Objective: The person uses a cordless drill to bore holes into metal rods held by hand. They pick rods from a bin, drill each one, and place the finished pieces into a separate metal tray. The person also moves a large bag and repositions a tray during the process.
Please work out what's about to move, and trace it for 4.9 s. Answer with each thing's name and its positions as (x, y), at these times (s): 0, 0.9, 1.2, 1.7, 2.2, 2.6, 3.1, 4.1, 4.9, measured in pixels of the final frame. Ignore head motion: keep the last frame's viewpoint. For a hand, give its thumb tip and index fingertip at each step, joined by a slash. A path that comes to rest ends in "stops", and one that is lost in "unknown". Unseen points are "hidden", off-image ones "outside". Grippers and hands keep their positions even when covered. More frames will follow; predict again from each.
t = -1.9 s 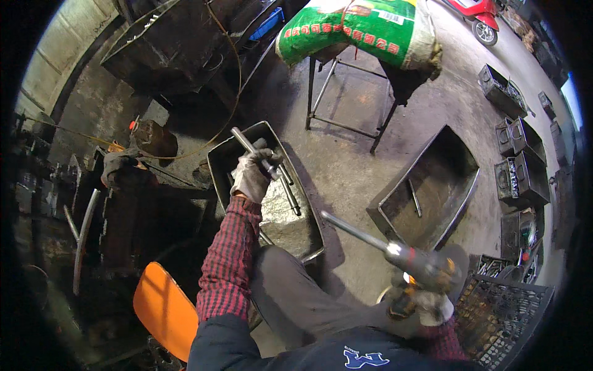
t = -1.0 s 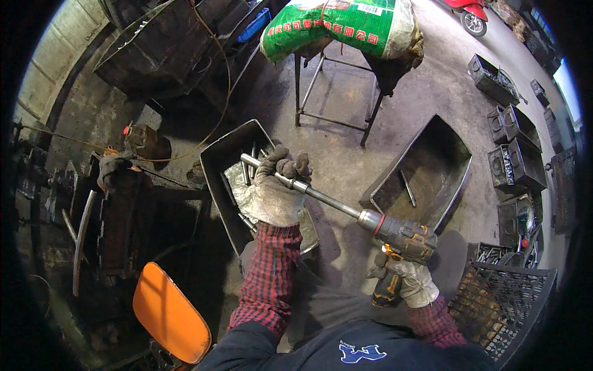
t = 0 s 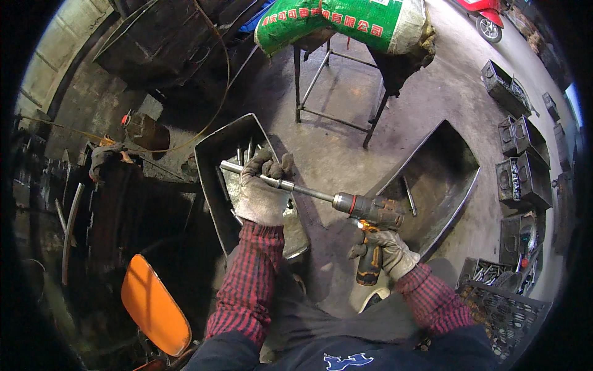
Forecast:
cordless drill: (372, 210) (374, 207) (375, 208) (379, 199) (385, 201) (376, 207) (379, 208) (384, 204) (384, 205)
steel rod with collar: (258, 176) (271, 172) (274, 171) (278, 167) (279, 166) (278, 170) (275, 170) (277, 169) (267, 169)
left hand: (263, 155)/(260, 164) (279, 152)/(277, 158) (283, 151)/(280, 158) (290, 146)/(287, 157) (284, 147)/(286, 152) (284, 152)/(285, 157) (283, 152)/(280, 160) (280, 150)/(281, 157) (271, 152)/(273, 153)
right hand: (368, 237)/(357, 225) (368, 236)/(360, 220) (367, 239)/(360, 223) (378, 222)/(364, 206) (379, 225)/(370, 212) (373, 235)/(370, 214) (370, 235)/(369, 215) (376, 228)/(372, 214) (377, 230)/(371, 213)

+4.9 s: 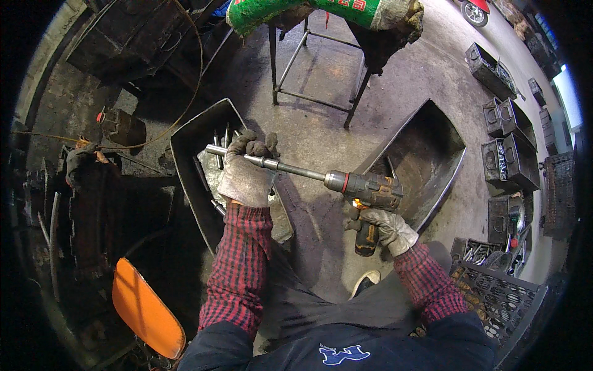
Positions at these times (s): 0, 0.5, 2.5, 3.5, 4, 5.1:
cordless drill: (369, 187) (371, 190) (360, 196) (375, 188) (369, 187) (362, 186)
steel rod with collar: (242, 157) (238, 156) (306, 225) stops
steel rod with collar: hidden hidden (206, 166) (228, 153) (236, 158) (248, 154)
left hand: (247, 138)/(248, 138) (239, 138)/(242, 137) (189, 142)/(199, 145) (228, 129)/(226, 137) (235, 132)/(233, 143) (249, 132)/(247, 139)
right hand: (363, 214)/(356, 196) (367, 217)/(359, 203) (361, 231)/(346, 201) (370, 221)/(356, 203) (363, 219)/(351, 200) (358, 216)/(344, 199)

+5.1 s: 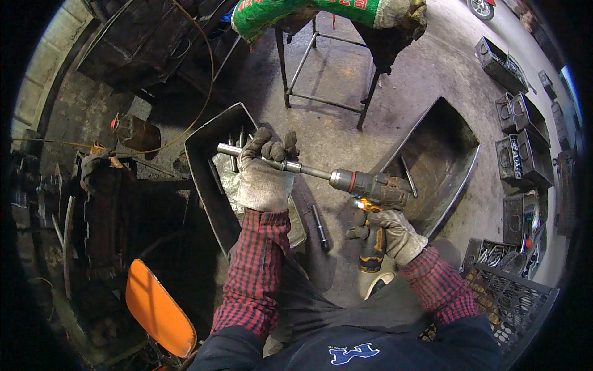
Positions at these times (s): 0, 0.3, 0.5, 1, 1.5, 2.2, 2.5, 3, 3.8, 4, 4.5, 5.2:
cordless drill: (374, 187) (371, 189) (370, 188) (369, 182) (359, 199) (367, 186) (367, 187) (366, 186) (375, 188) (376, 189) (409, 187) (452, 207)
steel rod with collar: (259, 158) (263, 156) (261, 154) (255, 158) (283, 167) (266, 164) (260, 165) (266, 165) (250, 163) (250, 162) (258, 165) (440, 149)
steel rod with collar: (279, 182) (279, 182) (279, 182) (279, 182) (279, 182) (279, 182) (279, 182) (279, 182) (279, 182) (279, 182) (273, 177) (268, 172)
left hand: (261, 136)/(259, 142) (264, 135)/(260, 145) (262, 133)/(259, 145) (261, 137)/(259, 147) (246, 146)/(246, 148) (253, 141)/(249, 154) (255, 143)/(251, 153) (242, 141)/(240, 150) (238, 140)/(240, 139) (236, 138)/(238, 138) (222, 136)/(223, 135) (280, 182)/(279, 184)
right hand: (370, 218)/(357, 200) (365, 220)/(356, 199) (366, 220)/(355, 201) (365, 206)/(352, 189) (358, 233)/(358, 190) (364, 212)/(354, 201) (364, 214)/(358, 203) (362, 213)/(354, 200) (372, 219)/(365, 200) (371, 220)/(365, 200) (403, 216)/(393, 203) (448, 232)/(431, 209)

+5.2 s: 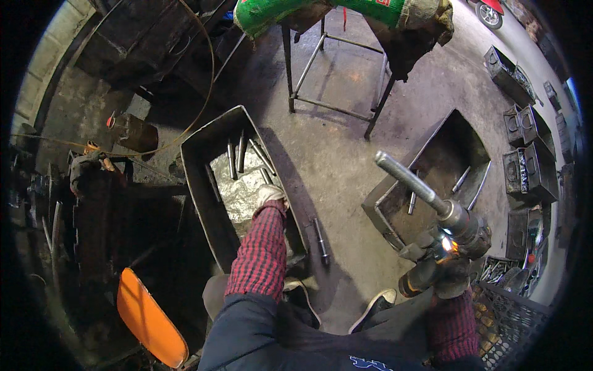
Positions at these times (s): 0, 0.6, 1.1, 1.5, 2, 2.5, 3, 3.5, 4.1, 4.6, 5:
cordless drill: (465, 230) (384, 219) (387, 213) (388, 210) (393, 205) (390, 207) (391, 208) (390, 207) (389, 210) (382, 211) (378, 217)
steel rod with collar: (268, 180) (228, 175) (241, 176) (243, 173) (245, 170) (252, 172) (260, 172) (268, 170) (270, 168) (265, 172) (267, 175)
left hand: (280, 191)/(279, 193) (233, 153)/(248, 156) (231, 155)/(238, 153) (240, 154)/(243, 149) (243, 149)/(248, 145) (252, 152)/(256, 151) (262, 150)/(263, 152) (270, 147)/(271, 156) (275, 144)/(272, 159) (267, 153)/(277, 153) (266, 160)/(273, 153)
right hand: (460, 258)/(442, 231) (382, 259)/(369, 223) (383, 248)/(371, 218) (384, 245)/(375, 224) (387, 243)/(376, 220) (385, 242)/(374, 223) (385, 241)/(374, 225) (382, 240)/(371, 224) (380, 244)/(372, 222) (373, 243)/(368, 217) (374, 253)/(376, 211)

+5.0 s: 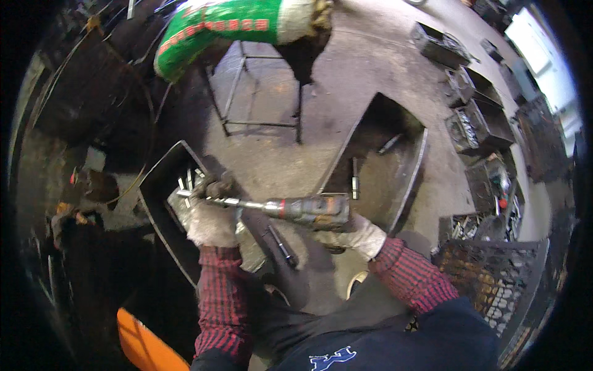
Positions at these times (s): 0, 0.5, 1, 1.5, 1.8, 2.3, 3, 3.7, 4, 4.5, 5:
cordless drill: (310, 210) (318, 204) (321, 197) (343, 193) (347, 193) (353, 194) (426, 162) (426, 192) (400, 184) (347, 216) (334, 222)
steel rod with collar: (209, 198) (215, 196) (211, 194) (229, 185) (229, 184) (226, 179) (256, 183) (279, 151) stops
steel rod with collar: (204, 186) (204, 186) (204, 186) (204, 186) (204, 186) (204, 186) (204, 186) (210, 183) (177, 172) (164, 204) (184, 203)
left hand: (206, 185)/(209, 178) (209, 179)/(211, 181) (208, 176)/(214, 180) (215, 171)/(219, 173) (214, 170)/(218, 169) (212, 167)/(216, 168) (236, 169)/(245, 171) (214, 176)/(207, 169) (188, 179)/(186, 181) (151, 184)/(161, 182) (174, 186)/(175, 185)
right hand: (315, 241)/(308, 205) (319, 234)/(312, 202) (323, 226)/(317, 203) (341, 226)/(336, 210) (349, 220)/(341, 213) (353, 223)/(344, 214) (417, 195)/(397, 164) (417, 222)/(407, 200) (390, 216)/(379, 191) (352, 255)/(328, 217) (337, 259)/(324, 225)

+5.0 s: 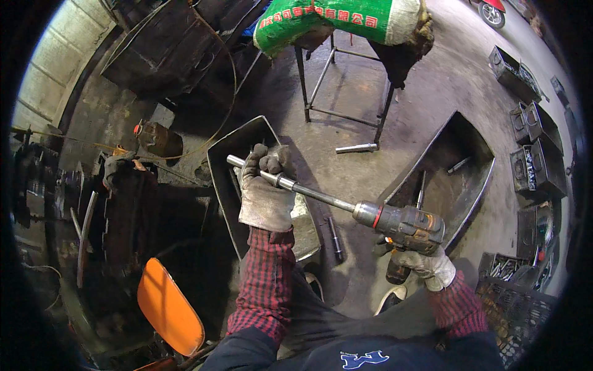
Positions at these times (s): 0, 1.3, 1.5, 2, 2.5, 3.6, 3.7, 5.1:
cordless drill: (404, 224) (403, 205) (402, 203) (400, 203) (397, 200) (392, 212) (390, 217) (400, 199)
steel rod with collar: (260, 173) (283, 168) (287, 167) (290, 166) (294, 165) (290, 172) (288, 172) (289, 159)
left hand: (254, 154)/(257, 153) (280, 150)/(284, 147) (285, 147)/(289, 147) (289, 146)/(294, 149) (294, 146)/(299, 150) (289, 153)/(293, 155) (283, 153)/(288, 156) (273, 149)/(290, 144)
right hand: (398, 260)/(392, 225) (396, 235)/(388, 219) (396, 235)/(387, 220) (394, 230)/(383, 217) (390, 228)/(379, 215) (388, 243)/(382, 215) (388, 245)/(384, 214) (396, 228)/(392, 204)

